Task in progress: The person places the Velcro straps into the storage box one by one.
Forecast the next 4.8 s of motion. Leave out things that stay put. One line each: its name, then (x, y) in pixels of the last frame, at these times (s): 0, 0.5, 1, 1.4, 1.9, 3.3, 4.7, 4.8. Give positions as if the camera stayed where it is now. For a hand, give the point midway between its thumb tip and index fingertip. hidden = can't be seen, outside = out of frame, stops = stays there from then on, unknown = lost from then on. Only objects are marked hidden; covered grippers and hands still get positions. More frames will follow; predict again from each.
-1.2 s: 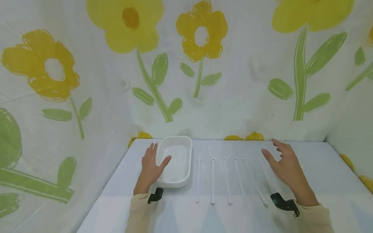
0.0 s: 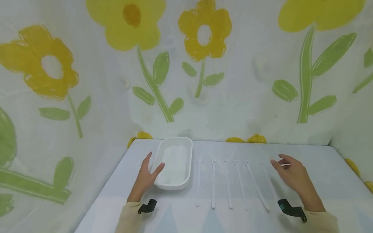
left hand: (155, 158) (156, 163) (158, 166) (159, 169) stops
right hand: (275, 158) (274, 164) (274, 168) (273, 172) (272, 176) (272, 179) (277, 169) (276, 169)

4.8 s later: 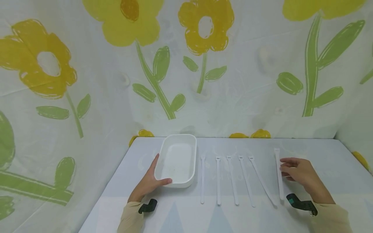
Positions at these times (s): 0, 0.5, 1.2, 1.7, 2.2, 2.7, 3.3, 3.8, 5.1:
white Velcro strap: (280, 175) (276, 171) (256, 160) (242, 153) (228, 150) (214, 148) (201, 147) (192, 146) (177, 152)
right hand: (282, 164) (279, 161) (258, 150) (243, 142) (229, 141) (215, 139) (202, 138) (193, 139) (178, 146)

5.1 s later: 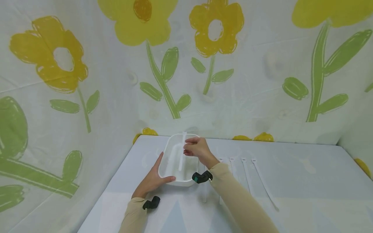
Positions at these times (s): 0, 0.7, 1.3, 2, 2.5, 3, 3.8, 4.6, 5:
white Velcro strap: (182, 151) (176, 153) (175, 155) (174, 156) (173, 156) (173, 157) (173, 159) stops
right hand: (183, 145) (178, 146) (177, 148) (175, 151) (175, 151) (175, 153) (174, 154) (174, 155) (173, 150)

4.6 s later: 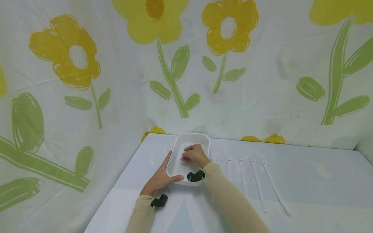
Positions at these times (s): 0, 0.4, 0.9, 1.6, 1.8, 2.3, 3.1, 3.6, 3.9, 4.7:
right hand: (182, 154) (181, 150) (188, 142) (213, 137) (226, 138) (249, 141) (269, 146) (271, 152) (268, 158) (267, 164)

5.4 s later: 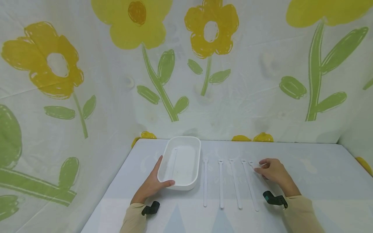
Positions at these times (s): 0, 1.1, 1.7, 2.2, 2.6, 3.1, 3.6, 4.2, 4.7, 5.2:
white Velcro strap: (264, 186) (264, 183) (264, 181) (264, 181) (261, 179) (260, 175) (254, 166) (243, 157) (233, 154) (219, 150)
right hand: (258, 168) (260, 176) (261, 176) (262, 173) (263, 171) (262, 166) (256, 157) (244, 149) (234, 146) (221, 141)

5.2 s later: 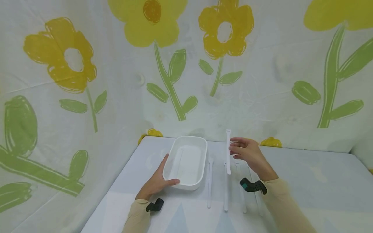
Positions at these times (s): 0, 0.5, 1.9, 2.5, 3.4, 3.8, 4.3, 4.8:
white Velcro strap: (228, 152) (216, 148) (188, 150) (184, 152) (182, 154) stops
right hand: (229, 143) (217, 139) (190, 143) (186, 148) (185, 149) stops

